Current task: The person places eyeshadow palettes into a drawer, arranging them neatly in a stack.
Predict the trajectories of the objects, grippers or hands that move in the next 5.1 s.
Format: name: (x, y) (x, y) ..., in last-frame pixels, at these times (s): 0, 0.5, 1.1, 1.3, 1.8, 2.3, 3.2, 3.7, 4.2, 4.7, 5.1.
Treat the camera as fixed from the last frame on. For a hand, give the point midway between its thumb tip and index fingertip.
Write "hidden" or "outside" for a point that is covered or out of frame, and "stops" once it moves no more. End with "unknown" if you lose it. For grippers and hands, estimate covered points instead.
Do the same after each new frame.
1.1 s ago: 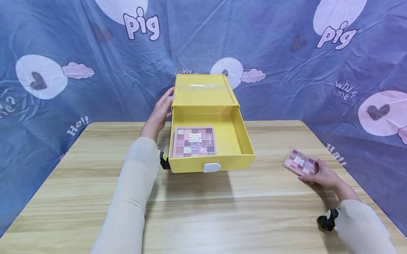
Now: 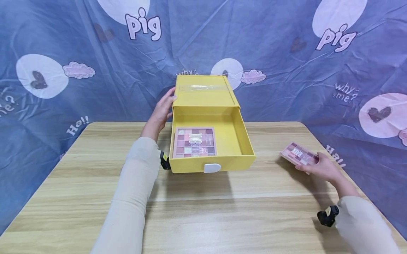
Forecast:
pink eyeshadow palette labeled BACK: (299, 155) (294, 142) (290, 124) (287, 120) (279, 110) (266, 103) (232, 101) (215, 111) (206, 123) (198, 132) (195, 136)
right hand: (314, 162) (310, 148) (305, 132) (301, 128) (294, 117) (282, 105) (249, 101) (230, 112) (219, 126) (211, 133) (209, 134)

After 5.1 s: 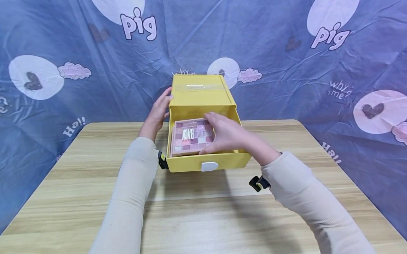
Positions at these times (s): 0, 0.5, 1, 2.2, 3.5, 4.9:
right hand: (206, 133) (204, 135) (204, 136) (210, 131) (201, 189) (204, 174)

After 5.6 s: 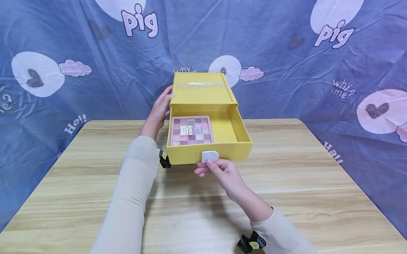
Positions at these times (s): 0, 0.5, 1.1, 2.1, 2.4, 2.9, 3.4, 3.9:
pink eyeshadow palette labeled BACK: (191, 131) (191, 122) (191, 114) (191, 108) (191, 106) hidden hidden hidden
yellow drawer with white handle: (208, 133) (208, 128) (206, 124) (205, 119) (205, 117) (205, 115) stops
right hand: (206, 165) (207, 153) (203, 141) (201, 130) (201, 126) (200, 122) stops

